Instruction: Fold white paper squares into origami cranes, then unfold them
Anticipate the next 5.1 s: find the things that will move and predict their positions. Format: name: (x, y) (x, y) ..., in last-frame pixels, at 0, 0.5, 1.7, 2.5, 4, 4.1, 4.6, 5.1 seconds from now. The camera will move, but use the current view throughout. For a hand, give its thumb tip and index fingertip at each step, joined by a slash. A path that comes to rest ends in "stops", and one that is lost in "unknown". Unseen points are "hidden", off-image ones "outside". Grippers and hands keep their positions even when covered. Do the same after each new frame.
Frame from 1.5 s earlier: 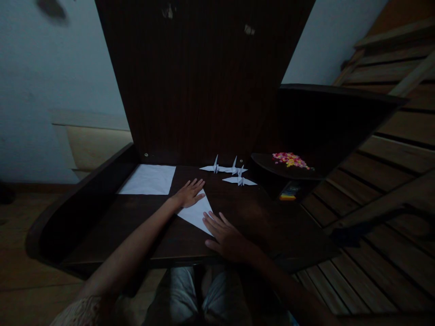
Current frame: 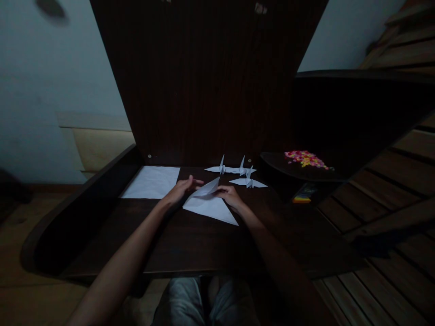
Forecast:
white origami paper square: (209, 202) (212, 194) (208, 190) (201, 186) (207, 194) stops
left hand: (196, 178)/(203, 183) (201, 186)/(206, 197) (196, 182)/(190, 172) (199, 189)/(199, 181) (207, 201)/(205, 185) (207, 202)/(206, 186) (209, 203)/(201, 174) (207, 198)/(207, 185)
right hand: (213, 194)/(212, 192) (214, 192)/(215, 190) (214, 190)/(215, 184) (216, 186)/(215, 186) (218, 187)/(222, 183) (218, 187)/(221, 182) (220, 183)/(219, 189) (219, 186)/(219, 184)

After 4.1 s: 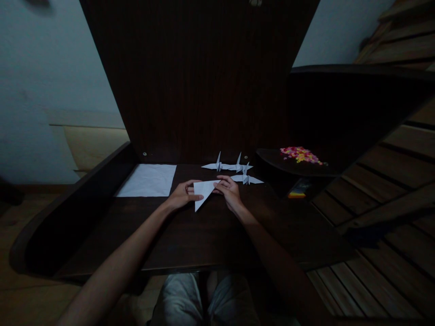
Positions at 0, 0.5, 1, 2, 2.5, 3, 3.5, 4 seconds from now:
white origami paper square: (204, 191) (207, 192) (205, 190) (205, 185) (204, 187) (198, 182) (206, 180) (204, 202)
left hand: (204, 199)/(202, 183) (205, 200)/(197, 171) (203, 195)/(203, 183) (200, 186)/(201, 183) (199, 187)/(199, 187) (196, 180)/(191, 184) (198, 186)/(192, 189) (204, 203)/(201, 204)
right hand: (214, 184)/(217, 179) (216, 180)/(216, 186) (216, 183)/(215, 181) (217, 181)/(216, 187) (215, 183)/(215, 189) (207, 200)/(207, 181) (222, 177)/(223, 181) (211, 185)/(212, 187)

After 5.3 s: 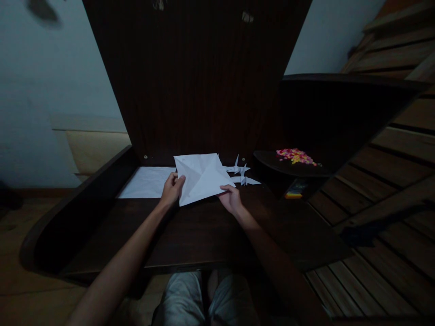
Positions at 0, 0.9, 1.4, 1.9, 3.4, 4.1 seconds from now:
white origami paper square: (203, 178) (204, 191) (208, 185) (204, 182) (201, 187) (204, 189)
left hand: (185, 177)/(181, 179) (184, 186)/(177, 178) (184, 183)/(179, 171) (178, 183)/(179, 173) (180, 176)/(176, 174) (191, 193)/(188, 175)
right hand: (223, 186)/(221, 176) (217, 187)/(220, 185) (227, 180)/(227, 180) (235, 180)/(230, 177) (220, 182)/(222, 180) (211, 194)/(211, 195)

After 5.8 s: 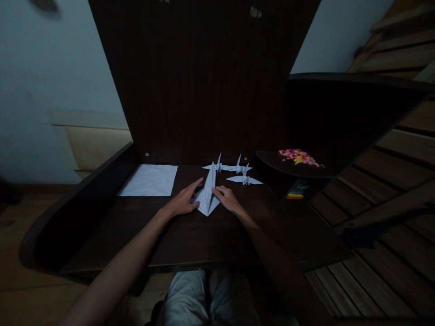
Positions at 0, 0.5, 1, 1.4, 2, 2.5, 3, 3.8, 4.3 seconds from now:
left hand: (197, 203)/(202, 179) (199, 204)/(203, 180) (200, 204)/(202, 177) (203, 206)/(202, 176) (205, 195)/(199, 174) (195, 196)/(200, 176) (195, 201)/(203, 195) (193, 184)/(199, 181) (194, 200)/(197, 180)
right hand: (212, 189)/(210, 196) (213, 189)/(211, 187) (210, 193)/(209, 186) (204, 195)/(207, 189) (206, 195)/(210, 188) (214, 191)/(209, 182) (216, 198)/(208, 193) (210, 197)/(202, 196) (206, 202)/(203, 197)

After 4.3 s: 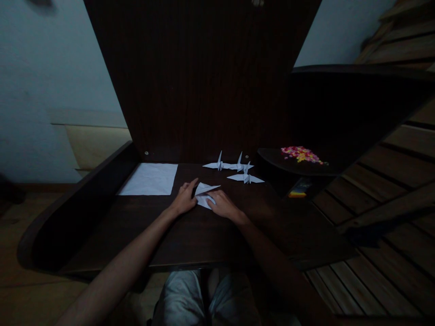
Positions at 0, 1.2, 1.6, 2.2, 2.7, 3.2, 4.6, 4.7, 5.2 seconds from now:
left hand: (194, 198)/(198, 179) (201, 201)/(200, 177) (197, 203)/(199, 177) (197, 202)/(204, 191) (197, 198)/(203, 190) (202, 200)/(203, 194) (204, 205)/(199, 182) (204, 205)/(201, 185) (204, 201)/(203, 184)
right hand: (207, 200)/(204, 196) (206, 202)/(203, 198) (205, 205)/(204, 203) (217, 189)/(215, 186) (209, 200)/(207, 192) (215, 201)/(207, 192) (211, 195)/(208, 197) (213, 196)/(205, 196) (210, 200)/(202, 195)

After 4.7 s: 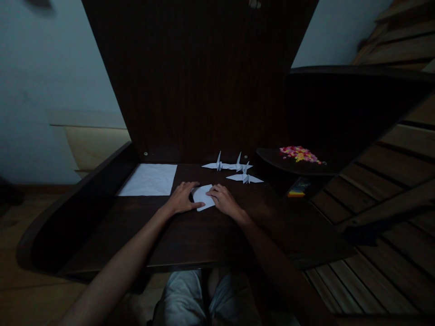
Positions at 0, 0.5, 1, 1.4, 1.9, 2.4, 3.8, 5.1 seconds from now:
white origami paper square: (203, 197) (203, 197) (206, 197) (206, 197) (206, 195) (205, 186) (208, 198) (206, 186)
left hand: (203, 205)/(200, 185) (203, 201)/(202, 184) (205, 202)/(205, 197) (202, 201)/(206, 199) (205, 203)/(205, 199) (200, 188)/(199, 190) (206, 196)/(209, 188) (202, 190)/(202, 183)
right hand: (212, 196)/(204, 196) (209, 200)/(201, 195) (210, 199)/(206, 184) (213, 200)/(205, 194) (210, 195)/(207, 196) (218, 185)/(218, 173) (211, 192)/(211, 187) (212, 196)/(211, 188)

